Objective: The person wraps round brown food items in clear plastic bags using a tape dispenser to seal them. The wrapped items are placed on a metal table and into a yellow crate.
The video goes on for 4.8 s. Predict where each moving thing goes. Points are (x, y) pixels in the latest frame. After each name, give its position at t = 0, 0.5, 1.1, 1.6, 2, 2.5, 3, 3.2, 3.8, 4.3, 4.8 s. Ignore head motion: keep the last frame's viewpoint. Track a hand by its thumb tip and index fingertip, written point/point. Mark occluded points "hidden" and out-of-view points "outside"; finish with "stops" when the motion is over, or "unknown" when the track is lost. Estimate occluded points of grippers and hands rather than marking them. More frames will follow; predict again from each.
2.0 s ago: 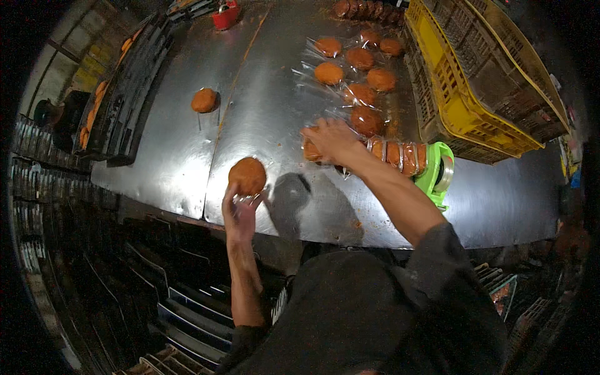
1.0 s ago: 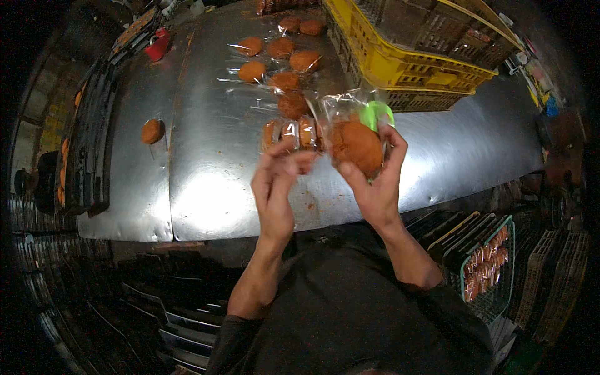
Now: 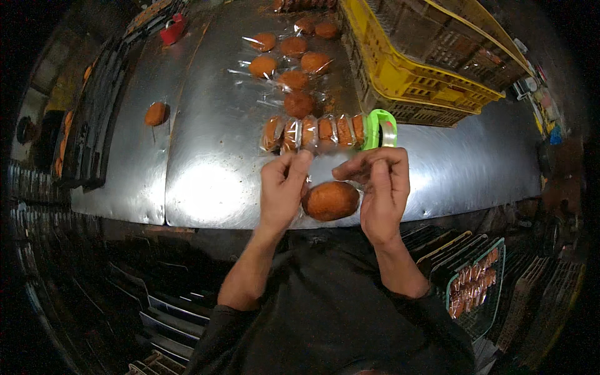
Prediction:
round brown bun in clear bag: (331, 201) (289, 182) (280, 192) (309, 175) (325, 188) (314, 187) (275, 165) (236, 130) (276, 146) hidden hidden
row of sealed brown buns: (300, 134) (300, 134) (300, 134) (300, 134) (300, 134) (300, 134) (300, 134) (300, 134) (311, 141) outside (441, 29)
left hand: (296, 156)/(296, 169) (290, 158)/(286, 148) (279, 165)/(267, 133) (310, 169)/(307, 155) (317, 160)/(299, 159) (307, 161)/(292, 161) (265, 148)/(255, 136) (253, 136)/(238, 119) (286, 170)/(280, 133) outside (456, 24)/(431, 2)
right hand: (379, 162)/(367, 158) (321, 154)/(327, 148) (289, 180)/(287, 165) (321, 162)/(325, 159) (382, 166)/(386, 162) (368, 191)/(366, 196) (285, 166)/(291, 153) (294, 151)/(304, 137) (309, 150)/(298, 131) (494, 1)/outside (467, 47)/(448, 19)

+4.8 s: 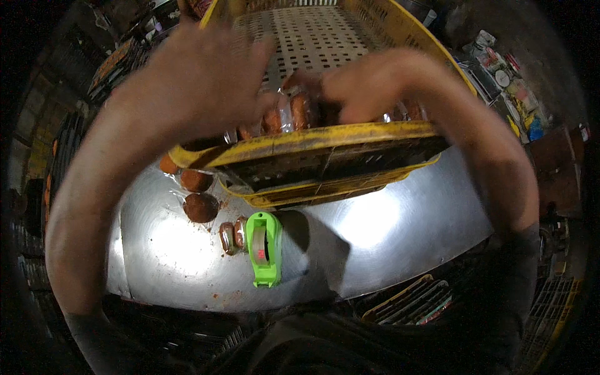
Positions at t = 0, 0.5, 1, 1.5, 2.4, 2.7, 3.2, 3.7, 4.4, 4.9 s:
row of sealed brown buns: (286, 111) (214, 130) hidden hidden hidden hidden hidden hidden hidden hidden
round brown bun in clear bag: (201, 207) (201, 207) (215, 200) (202, 269) (244, 308) (232, 300) (211, 286) (217, 292) (218, 286) (220, 283)
left hand: (288, 105)/(261, 71) (185, 54)/(193, 21) (197, 208)/(187, 217) (158, 270)/(169, 250) (205, 305)/(210, 297) (208, 296)/(211, 294) (193, 287)/(186, 280) (195, 280)/(182, 273) (193, 275)/(181, 273) (188, 264)/(175, 260)
right hand: (332, 123)/(308, 77) (310, 99)/(322, 76) (224, 273)/(218, 252) (180, 283)/(192, 257) (226, 316)/(226, 310) (222, 313)/(219, 294) (198, 284)/(200, 283) (271, 271)/(279, 268) (204, 284)/(209, 273) (205, 275)/(209, 261)

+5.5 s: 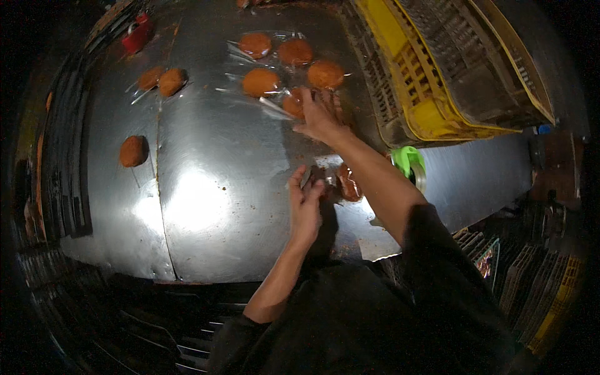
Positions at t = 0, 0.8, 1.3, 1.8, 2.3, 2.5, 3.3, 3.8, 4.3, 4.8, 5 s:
round brown bun in clear bag: (327, 183) (350, 182) stops
round brown bun in clear bag: (298, 102) (368, 245) (408, 291) (359, 290) (356, 262) (362, 260) (366, 239) (333, 182) (329, 184) stops
round brown bun in clear bag: (261, 82) (261, 82) (261, 82) (261, 82) (261, 82) (261, 82) (261, 82) (261, 82) (261, 82) (322, 268) (383, 319)
left hand: (320, 177)/(305, 166) (315, 245)/(327, 225) (385, 277)/(380, 264) (352, 273)/(347, 259) (351, 252)/(339, 260) (355, 237)/(332, 243) (349, 221)/(335, 225) (335, 187)/(317, 172) (267, 88)/(237, 92) (270, 231)/(281, 213) (337, 270)/(336, 255)
right hand: (302, 115)/(307, 93) (419, 235)/(414, 229) (433, 264)/(427, 250) (364, 271)/(370, 268) (365, 247)/(368, 243) (394, 227)/(407, 209) (362, 238)/(371, 218) (375, 193)/(382, 176) (383, 207)/(387, 194) (329, 259)/(335, 229) (386, 287)/(388, 269)

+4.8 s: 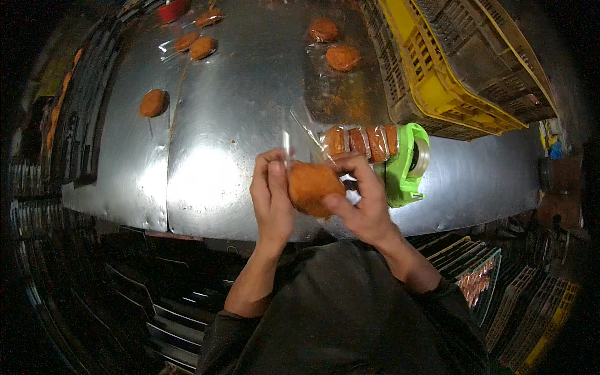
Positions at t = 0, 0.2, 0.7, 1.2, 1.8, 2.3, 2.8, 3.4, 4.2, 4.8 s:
round brown bun in clear bag: (315, 188) (377, 249) (401, 260) (321, 240) (322, 209) (359, 210) (367, 206) (317, 142) stops
round brown bun in clear bag: (343, 58) (343, 58) (343, 58) (343, 58) (343, 58) (343, 58) (343, 58) (343, 58) (293, 153) (346, 210)
left hand: (270, 163)/(285, 155) (330, 202)/(332, 192) (342, 204)/(330, 191) (313, 201)/(313, 200) (320, 198)/(313, 195) (330, 189)/(315, 183) (348, 180)/(334, 173) (319, 155)/(309, 143) (249, 123)/(259, 122) (300, 156)/(316, 167)
right hand: (324, 197)/(334, 170) (382, 223)/(385, 208) (427, 207)/(420, 204) (324, 228)/(335, 198) (333, 195)/(340, 195) (414, 180)/(414, 188) (369, 215)/(371, 209) (362, 119)/(366, 108) (298, 138)/(306, 117) (399, 189)/(402, 181)

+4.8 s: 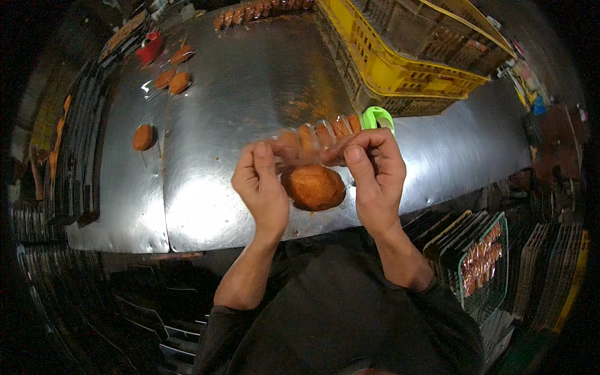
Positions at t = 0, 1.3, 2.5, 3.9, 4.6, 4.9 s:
round brown bun in clear bag: (324, 134) (324, 134) (324, 134) (446, 8) hidden hidden
round brown bun in clear bag: (307, 140) (307, 140) (307, 140) (436, 9) hidden hidden
round brown bun in clear bag: (287, 144) (287, 144) (287, 144) (419, 7) hidden hidden
round brown bun in clear bag: (315, 187) (324, 174) (314, 208) hidden hidden hidden
round brown bun in clear bag: (341, 128) (341, 128) (341, 128) (455, 10) hidden hidden
left hand: (261, 142)/(279, 152) (313, 154)/(303, 158) (300, 173)/(281, 170) (444, 12)/outside outside (173, 108)/(148, 109)
right hand: (349, 149)/(352, 143) (327, 149)/(335, 146) (312, 185)/(311, 173) (460, 14)/outside (486, 39)/(478, 25) (444, 6)/outside

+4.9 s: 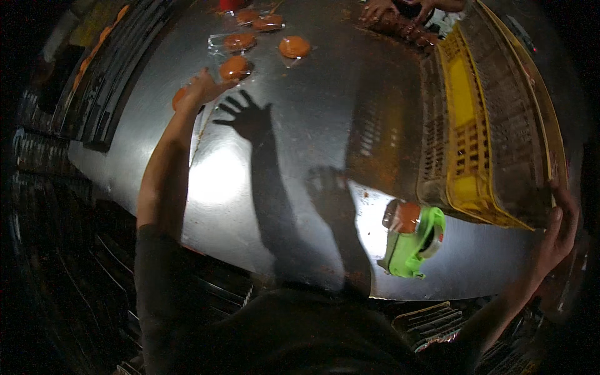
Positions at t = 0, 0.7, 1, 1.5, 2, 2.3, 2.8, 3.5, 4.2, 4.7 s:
round brown bun in clear bag: (183, 99) (275, 136) (295, 198) stops
round brown bun in clear bag: (235, 68) (317, 149) (334, 214) (366, 270) (419, 296) (408, 302) (389, 301) (369, 295) (372, 273) (376, 263)
left hand: (233, 84)/(203, 69) (313, 170)/(311, 143) (321, 224)/(325, 200) (344, 251)/(352, 241) (412, 294)/(405, 294) (402, 306)/(390, 296) (397, 286)/(391, 275) (382, 280)/(386, 265) (374, 258)/(357, 261) (379, 245)/(366, 243)
right hand: (557, 205)/(558, 185) (386, 217)/(398, 196) (336, 214)/(352, 207) (391, 270)/(393, 255) (454, 304)/(455, 302) (456, 296)/(448, 292) (429, 304)/(424, 296) (380, 286)/(389, 282) (417, 261)/(418, 261) (401, 276)/(401, 277)

